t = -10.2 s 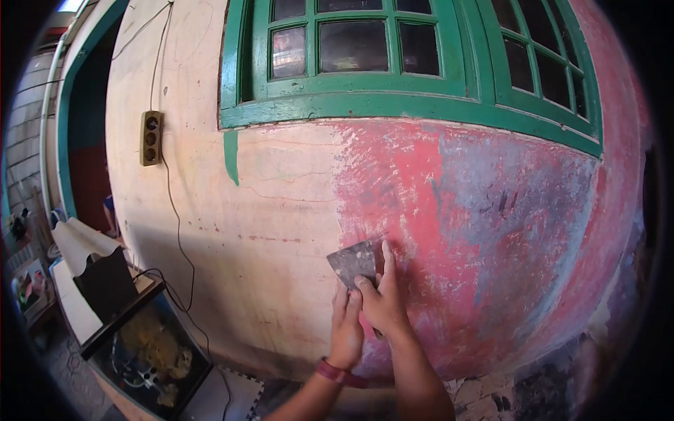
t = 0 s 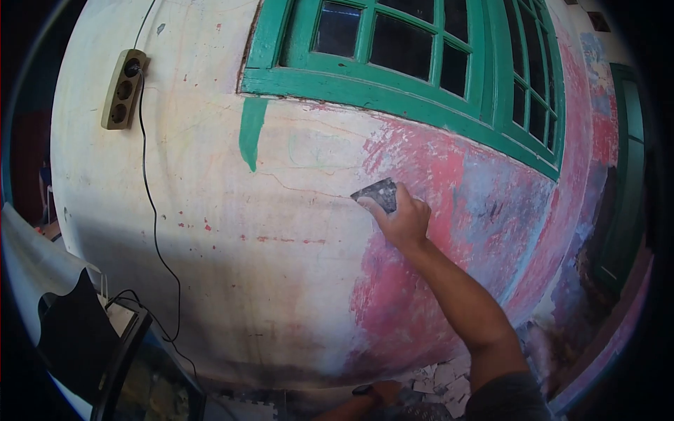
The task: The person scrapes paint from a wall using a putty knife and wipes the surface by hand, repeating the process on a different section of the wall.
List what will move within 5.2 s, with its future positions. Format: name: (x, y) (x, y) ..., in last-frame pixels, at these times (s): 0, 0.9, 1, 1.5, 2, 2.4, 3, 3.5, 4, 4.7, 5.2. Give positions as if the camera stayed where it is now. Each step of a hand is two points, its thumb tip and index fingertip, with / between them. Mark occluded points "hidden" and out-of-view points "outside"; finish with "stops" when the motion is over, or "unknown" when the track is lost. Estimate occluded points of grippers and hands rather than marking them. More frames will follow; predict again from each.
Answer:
metal putty knife: (381, 198) (404, 187) (385, 213) (399, 184) (397, 203) (384, 221) (389, 227) (462, 262) (471, 263) (488, 257) (464, 257)
right hand: (370, 192)/(398, 179) (382, 188)/(405, 188) (373, 207)/(396, 197) (374, 188)/(400, 189) (381, 202)/(406, 201) (369, 227)/(393, 219) (368, 227)/(390, 226) (468, 254)/(466, 247) (481, 252)/(471, 248) (495, 248)/(489, 243) (473, 251)/(465, 252)

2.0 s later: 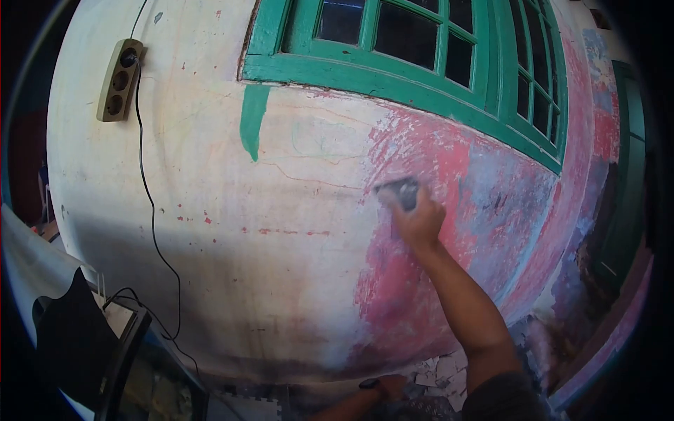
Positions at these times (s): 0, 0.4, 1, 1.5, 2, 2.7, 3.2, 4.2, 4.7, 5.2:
metal putty knife: (403, 194) (390, 212) (395, 218) (467, 255) (476, 255) (493, 249) (469, 249) (417, 256) (369, 284) (369, 287)
left hand: (407, 400)/(404, 385) (404, 403)/(402, 387) (403, 391)/(404, 376) (398, 305)/(388, 283) (415, 234)/(400, 198) (495, 271)/(486, 247) (472, 261)/(468, 255) (412, 264)/(422, 268) (361, 290)/(365, 297) (359, 288)/(366, 291)
right hand: (387, 192)/(412, 192) (375, 218)/(399, 210) (373, 218)/(395, 217) (474, 246)/(471, 239) (486, 244)/(476, 240) (500, 240)/(494, 236) (479, 243)/(471, 244) (425, 253)/(414, 252) (370, 280)/(366, 281) (370, 278)/(368, 281)

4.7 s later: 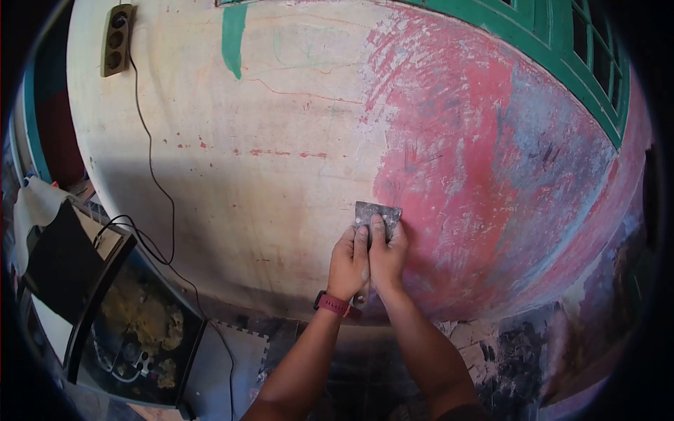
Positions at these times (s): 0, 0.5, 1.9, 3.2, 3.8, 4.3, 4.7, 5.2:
metal putty knife: (376, 224) (375, 228) (382, 211) (382, 207) (390, 198) (389, 207) (391, 195) (387, 201)
left hand: (363, 229)/(370, 239) (362, 227)/(373, 232) (367, 206)/(368, 221) (368, 204)/(367, 216) (374, 195)/(374, 212) (375, 201)/(374, 217) (376, 186)/(373, 203) (366, 189)/(363, 206)
right hand: (376, 218)/(374, 219) (377, 216)/(376, 220) (379, 201)/(384, 204) (381, 201)/(381, 204) (389, 192)/(387, 196) (387, 198)/(388, 203) (388, 186)/(389, 192) (383, 189)/(381, 194)

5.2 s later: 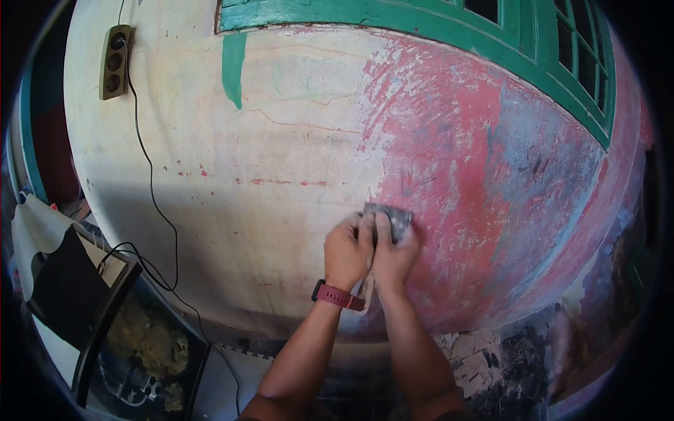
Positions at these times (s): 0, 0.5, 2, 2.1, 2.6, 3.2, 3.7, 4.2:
metal putty knife: (385, 224) (383, 218) (373, 286) (374, 291) (369, 290) (369, 291) stops
left hand: (365, 214)/(363, 230) (370, 215)/(369, 230) (359, 281)/(359, 291) (361, 287)/(362, 297) stops
right hand: (381, 213)/(380, 217) (382, 211)/(383, 216) (371, 280)/(371, 280) (369, 285)/(371, 284) (365, 283)/(369, 285) (368, 284)/(369, 287) stops

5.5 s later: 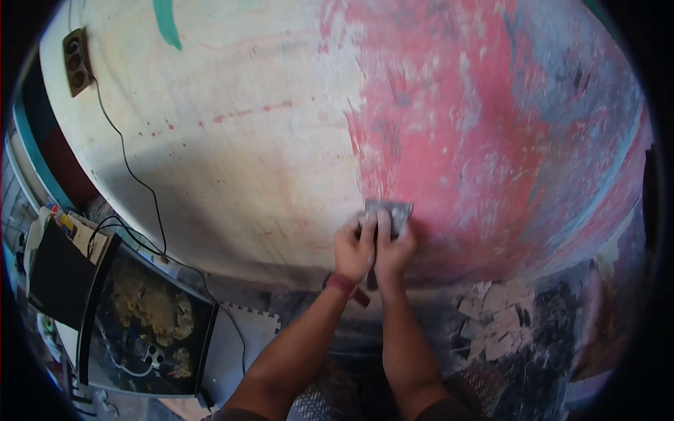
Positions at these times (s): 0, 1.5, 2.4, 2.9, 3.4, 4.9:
metal putty knife: (385, 220) (383, 173) (381, 161) (369, 178) (561, 211) (572, 233)
left hand: (373, 219)/(379, 230) (367, 174)/(379, 187) (362, 163)/(375, 178) (347, 168)/(365, 181) (459, 125)/(431, 68) (547, 174)/(569, 146)
right hand: (382, 216)/(383, 220) (381, 168)/(383, 176) (377, 156)/(380, 165) (376, 197)/(379, 191) (562, 212)/(555, 207) (579, 229)/(576, 221)

